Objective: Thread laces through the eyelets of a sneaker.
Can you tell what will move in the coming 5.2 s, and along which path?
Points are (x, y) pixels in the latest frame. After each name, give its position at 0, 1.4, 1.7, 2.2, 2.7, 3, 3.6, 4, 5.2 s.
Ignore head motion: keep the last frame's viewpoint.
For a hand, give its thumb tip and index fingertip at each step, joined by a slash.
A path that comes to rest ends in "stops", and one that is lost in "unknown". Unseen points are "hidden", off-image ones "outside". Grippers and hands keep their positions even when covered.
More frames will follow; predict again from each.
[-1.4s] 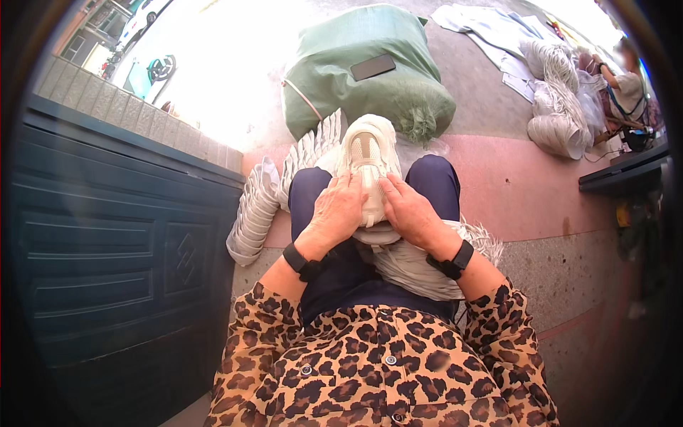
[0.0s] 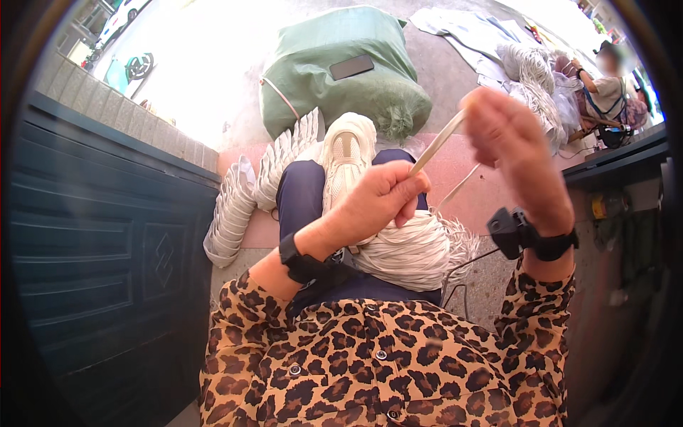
cream sneaker upper: (346, 176) (356, 174) (356, 177) (358, 181) (358, 184) stops
flat cream shoelace: (438, 142) (362, 170) (362, 168) (365, 169) (356, 166) (357, 163) (388, 162) (354, 171) (363, 161)
left hand: (421, 189)/(428, 189) (359, 222)/(362, 208) (363, 223)/(365, 210) (365, 225)/(366, 214) (349, 169)/(346, 167) (344, 170)/(337, 170) unknown
right hand: (471, 103)/(463, 127) (374, 168)/(373, 168) (374, 168)/(375, 167) (372, 174)/(378, 177) (362, 167)/(362, 165) (368, 165)/(363, 156) (573, 201)/(569, 200) unknown

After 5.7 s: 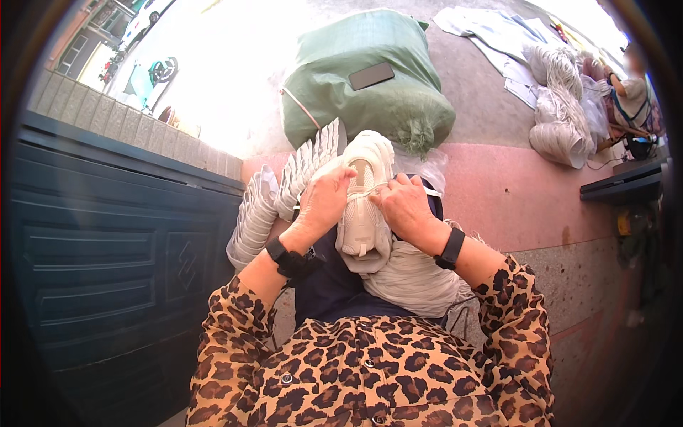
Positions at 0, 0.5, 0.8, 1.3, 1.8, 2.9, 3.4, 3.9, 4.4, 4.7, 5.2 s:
flat cream shoelace: (362, 194) (376, 193) (378, 189) (337, 212) (356, 185) (370, 194) (368, 196) (358, 187) (356, 186) (361, 187) (360, 193)
left hand: (345, 175)/(350, 170) (371, 201)/(362, 200) (371, 204)/(367, 203) (329, 216)/(334, 206) (345, 190)/(342, 192) (354, 204)/(352, 197) (349, 202)/(358, 196) (352, 199)/(357, 197) (352, 199)/(357, 192) stops
right hand: (376, 201)/(386, 197) (386, 207)/(383, 201) (385, 207)/(379, 197) (344, 227)/(351, 222) (362, 186)/(369, 183) (368, 227)/(368, 220) (369, 226)/(371, 219) (360, 201)/(367, 203) (358, 201)/(363, 202) (360, 203)/(365, 203) (370, 218)/(375, 220)

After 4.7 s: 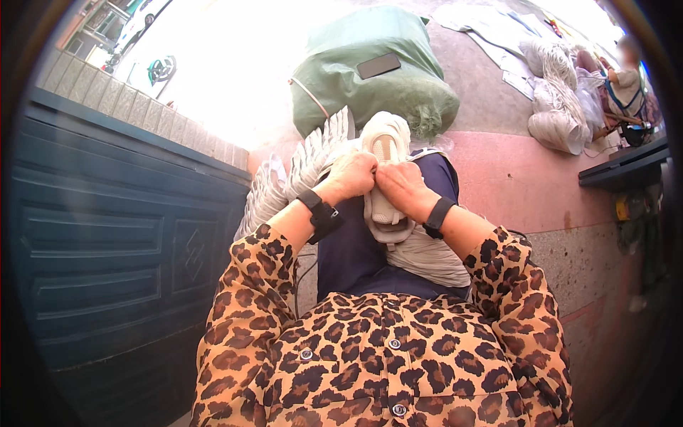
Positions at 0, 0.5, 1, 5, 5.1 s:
flat cream shoelace: (380, 163) (381, 167) (389, 165) (416, 136) (393, 155)
left hand: (371, 174)/(372, 171) (370, 175)/(375, 167) (449, 221)/(448, 222) (75, 159)/(73, 170) (95, 143)/(97, 146)
right hand: (380, 179)/(384, 179) (391, 191)/(396, 194) (431, 151)/(424, 162) (654, 178)/(650, 171) (595, 146)/(589, 141)

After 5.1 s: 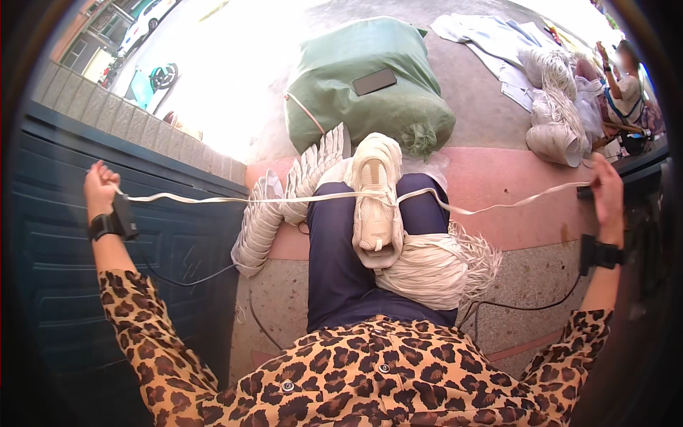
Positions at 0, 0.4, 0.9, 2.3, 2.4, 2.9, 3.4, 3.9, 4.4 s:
flat cream shoelace: (375, 194) (375, 193) (373, 192) (382, 194) (387, 191) (383, 192) (393, 195) (366, 190) (374, 195)
left hand: (95, 163)/(98, 167) (348, 186)/(354, 186) (348, 202)/(348, 200) (373, 201)/(371, 195) (378, 196)/(373, 193) (387, 175)/(384, 170) (365, 193)/(358, 189) (361, 201)/(361, 202) (357, 189)/(357, 184)
right hand: (598, 165)/(592, 160) (405, 203)/(405, 204) (401, 205)/(398, 197) (395, 204)/(396, 200) (396, 206)/(394, 201) (429, 187)/(424, 180) (644, 142)/(642, 147) (365, 204)/(377, 201) (369, 223)/(377, 220)

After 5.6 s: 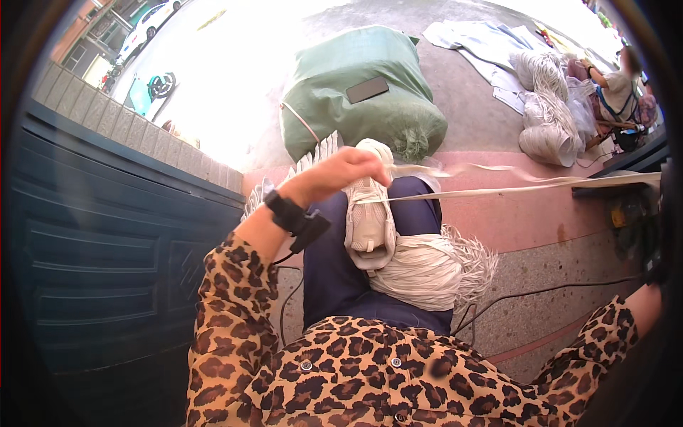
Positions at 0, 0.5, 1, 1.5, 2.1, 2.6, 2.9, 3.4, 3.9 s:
left hand: (375, 174)/(378, 184) (92, 163)/(99, 164) (346, 209)/(347, 209) (344, 209)/(342, 211) (355, 216)/(347, 212) (350, 215)/(349, 209) (375, 202)/(370, 198) (385, 182)/(383, 178) (349, 198)/(351, 196)

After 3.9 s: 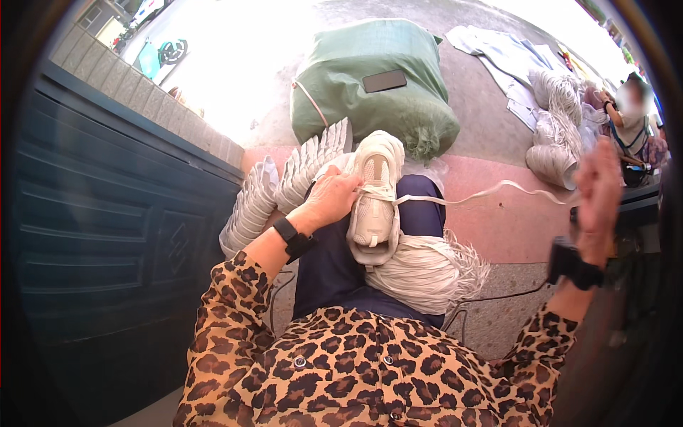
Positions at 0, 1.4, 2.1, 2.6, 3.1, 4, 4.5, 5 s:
left hand: (358, 188)/(361, 186) (231, 92)/(231, 105) (351, 197)/(352, 206) (347, 205)/(344, 203) (359, 203)/(355, 202) (379, 209)/(377, 202) (392, 181)/(387, 178) (367, 191)/(368, 188)

